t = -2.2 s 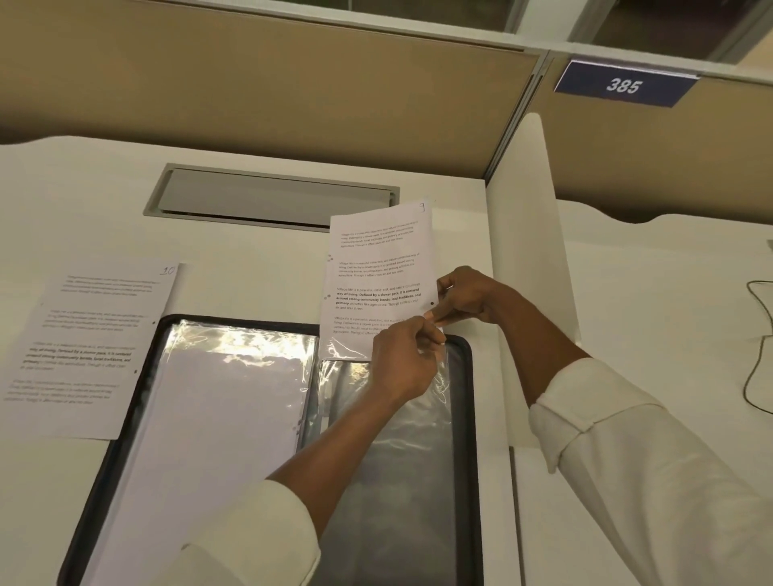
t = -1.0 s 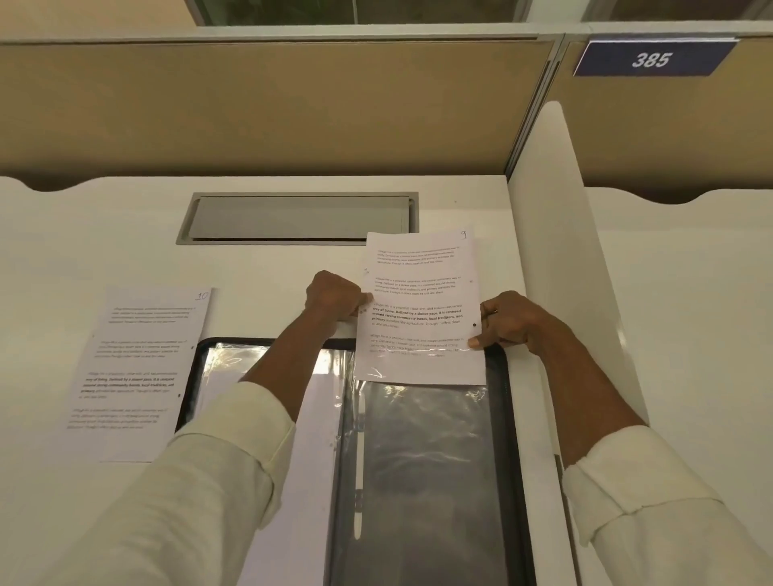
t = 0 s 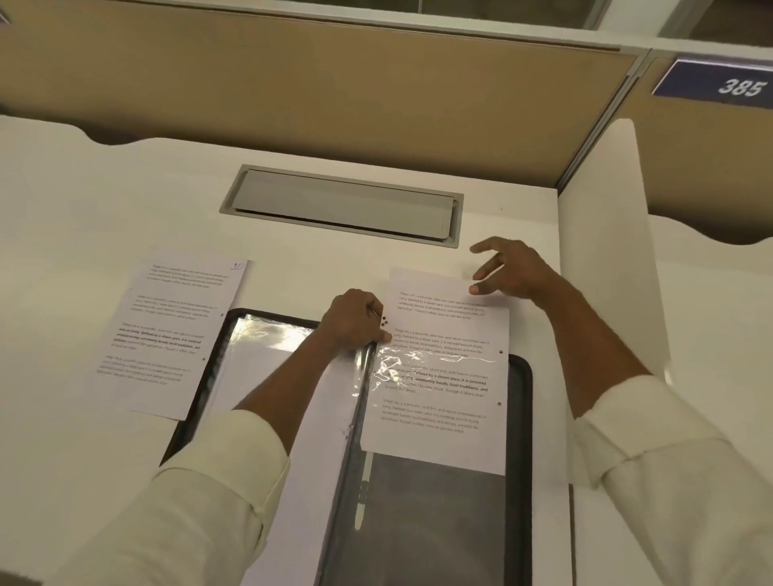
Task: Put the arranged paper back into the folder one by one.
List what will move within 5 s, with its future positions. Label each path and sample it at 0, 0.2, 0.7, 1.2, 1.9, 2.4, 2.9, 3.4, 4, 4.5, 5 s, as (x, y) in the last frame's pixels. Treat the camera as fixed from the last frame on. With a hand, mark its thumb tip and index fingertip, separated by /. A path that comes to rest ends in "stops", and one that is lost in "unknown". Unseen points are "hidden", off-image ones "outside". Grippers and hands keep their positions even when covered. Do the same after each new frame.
printed paper sheet numbered 9: (441, 365) (441, 369) (435, 403) (430, 432) (424, 455) (426, 485) (427, 496) (422, 507) (416, 522) (322, 571) (234, 510)
left hand: (389, 343)/(380, 322) (396, 349)/(373, 315) (395, 479)/(352, 404) (391, 541)/(343, 455) outside/(323, 496) outside/(319, 501) outside/(315, 505) outside/(318, 502) (354, 577)/(329, 498) outside/(335, 551) (172, 540)/(167, 538)
right hand: (470, 294)/(473, 259) (473, 284)/(455, 275) (444, 317)/(434, 311) (416, 373)/(417, 330) (405, 379)/(400, 331) (405, 389)/(397, 336) (407, 384)/(399, 336) (444, 409)/(466, 388) (429, 541)/(452, 489) outside/(335, 526) outside/(188, 580)

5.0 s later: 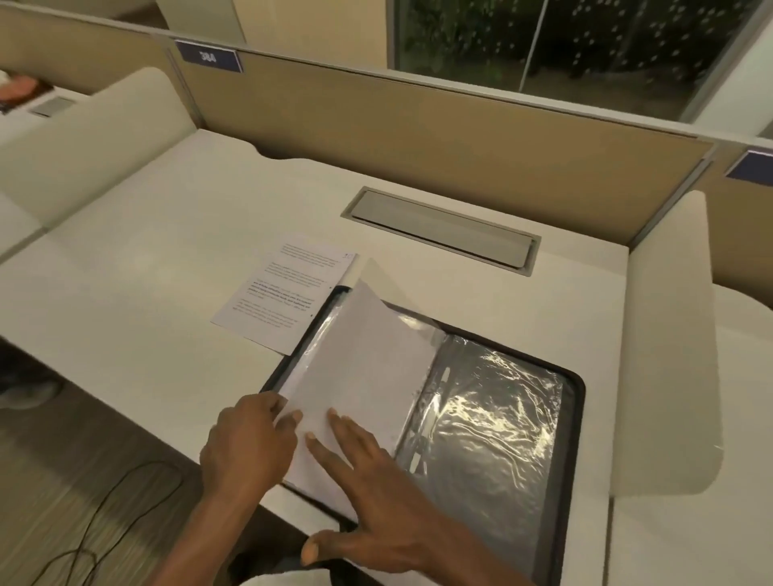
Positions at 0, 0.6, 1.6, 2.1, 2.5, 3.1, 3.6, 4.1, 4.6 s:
printed paper sheet numbered 9: (359, 381) (343, 392) stops
printed paper sheet numbered 10: (286, 291) (286, 291) (289, 286) (281, 279) (287, 356) (411, 432) (460, 398) (537, 292) (565, 275)
left hand: (297, 408)/(289, 409) (274, 392)/(252, 393) (260, 311)/(241, 308) (247, 294)/(236, 310) (265, 342)/(269, 329) (389, 412)/(397, 395) (428, 373)/(416, 365) (500, 399)/(488, 396) (578, 408)/(528, 366)
right hand: (304, 538)/(313, 426) (285, 448)/(312, 433) (297, 326)/(313, 323) (297, 324)/(304, 318) (313, 431)/(330, 419) (483, 408)/(493, 356) (498, 348)/(493, 329) (576, 259)/(580, 244) (603, 242)/(597, 223)

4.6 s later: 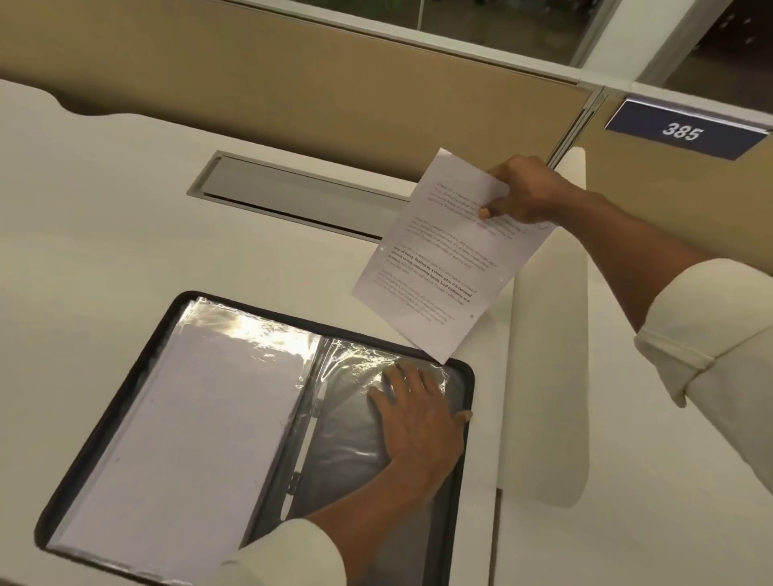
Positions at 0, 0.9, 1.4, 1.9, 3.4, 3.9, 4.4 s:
printed paper sheet numbered 10: (449, 254) (459, 248) (467, 263) (446, 260) (400, 299) (402, 288) (403, 285)
left hand: (464, 406)/(414, 364) (427, 377)/(414, 375) (433, 413)/(428, 410) (436, 440)/(427, 409) (451, 403)/(415, 394) (463, 465)/(429, 383) (466, 475)/(435, 388)
right hand: (482, 215)/(477, 191) (489, 205)/(485, 193) (484, 214)/(480, 203) (450, 210)/(441, 200) (409, 259)/(411, 251) (415, 248)/(412, 239) (420, 246)/(416, 237)

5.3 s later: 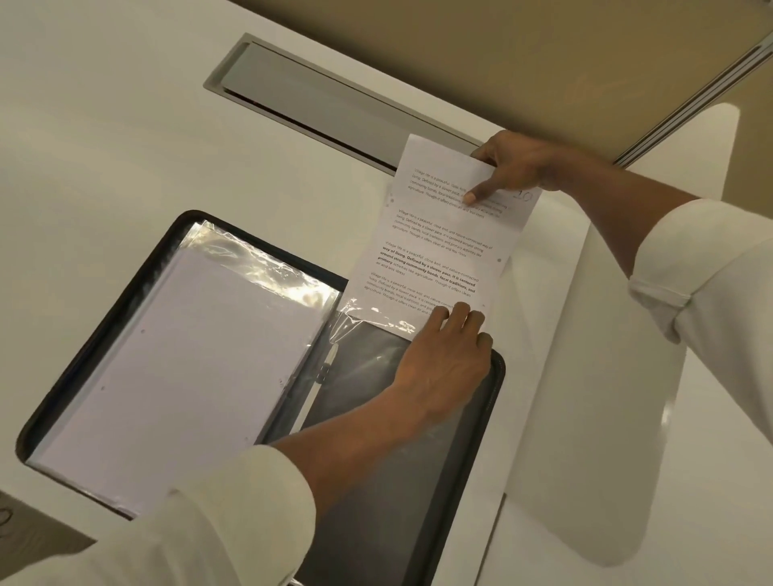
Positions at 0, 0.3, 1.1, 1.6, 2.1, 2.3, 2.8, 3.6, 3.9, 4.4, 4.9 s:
printed paper sheet numbered 10: (437, 246) (442, 238) (444, 258) (423, 310) (396, 358) (387, 372) (366, 412) (362, 437) (355, 442) (345, 469) (340, 485)
left hand: (456, 362)/(459, 357) (461, 372)/(466, 351) (484, 386)/(458, 346) (461, 460)/(430, 376) (431, 485)/(400, 398) (376, 500)/(346, 406) (289, 534)/(274, 454) (265, 525)/(265, 464) (264, 518)/(265, 459) (247, 505)/(265, 463) (255, 582)/(266, 468)
right hand: (466, 206)/(463, 190) (473, 202)/(474, 187) (474, 211)/(470, 198) (458, 254)/(448, 241) (432, 296)/(428, 283) (405, 298)/(417, 283) (362, 328)/(394, 308) (361, 323)/(383, 289) (363, 329)/(369, 289) (353, 346)/(366, 294) (352, 353)/(364, 294)

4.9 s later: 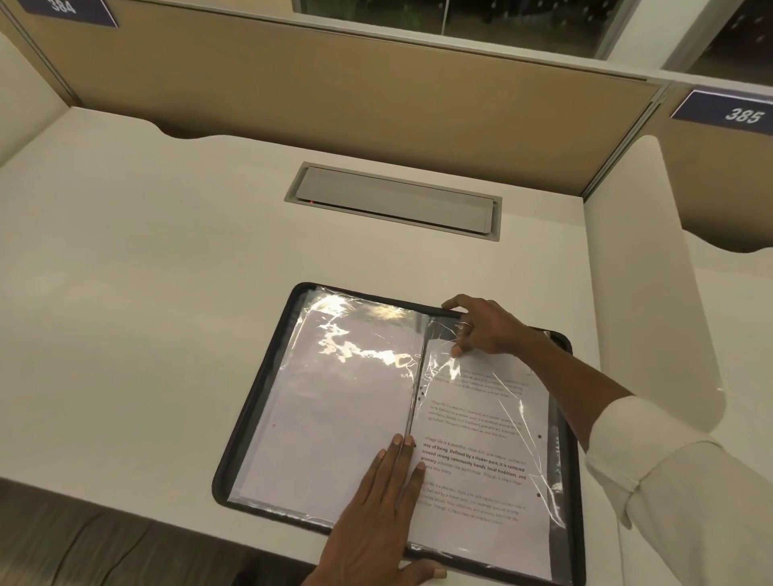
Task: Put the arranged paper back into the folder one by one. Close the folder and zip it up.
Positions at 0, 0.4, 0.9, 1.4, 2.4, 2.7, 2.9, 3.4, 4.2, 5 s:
blue zip folder with clear sleeves: (409, 423) (409, 423) (409, 423) (409, 423) (409, 423) (409, 423) (409, 423) (409, 423) (405, 421) (388, 373)
left hand: (443, 556)/(416, 463) (421, 505)/(383, 438) (341, 427)/(286, 408) (307, 413)/(261, 398) (440, 465)/(430, 455) (559, 543)/(527, 465) outside/(542, 483) (522, 568)/(502, 480) (310, 426)/(246, 412) (317, 355)/(332, 311)
right hand: (453, 357)/(446, 312) (468, 353)/(477, 314) (432, 447)/(452, 396) (382, 494)/(397, 452) (443, 439)/(424, 410) (497, 455)/(490, 422) (516, 492)/(521, 446) (523, 489)/(554, 453) (535, 494)/(544, 464) (477, 426)/(481, 405)

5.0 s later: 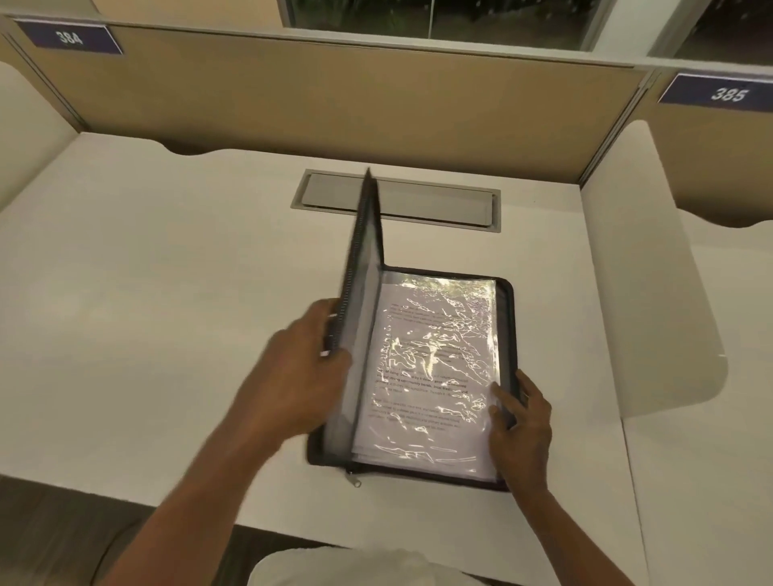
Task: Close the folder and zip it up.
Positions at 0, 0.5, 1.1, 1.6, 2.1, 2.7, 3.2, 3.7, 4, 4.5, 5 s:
blue zip folder with clear sleeves: (405, 362) (444, 362) (442, 365) (434, 352) (433, 354) (431, 353) (434, 353) (438, 352) stops
left hand: (342, 344)/(352, 303) (529, 423)/(457, 345) (421, 417)/(424, 374) (370, 393)/(374, 378) (334, 459)/(331, 453) (330, 464)/(326, 455) (329, 460)/(321, 453) (330, 453)/(323, 445) (403, 417)/(379, 384) (452, 463)/(403, 384) (455, 433)/(405, 383)
right hand: (492, 409)/(494, 389) (520, 394)/(510, 378) (491, 402)/(516, 370) (489, 398)/(497, 376) (335, 473)/(356, 470) (352, 461)/(365, 461) (427, 468)/(436, 474) (493, 479)/(505, 484) (494, 477)/(504, 483) (504, 480)/(515, 484) (522, 459)/(526, 458)

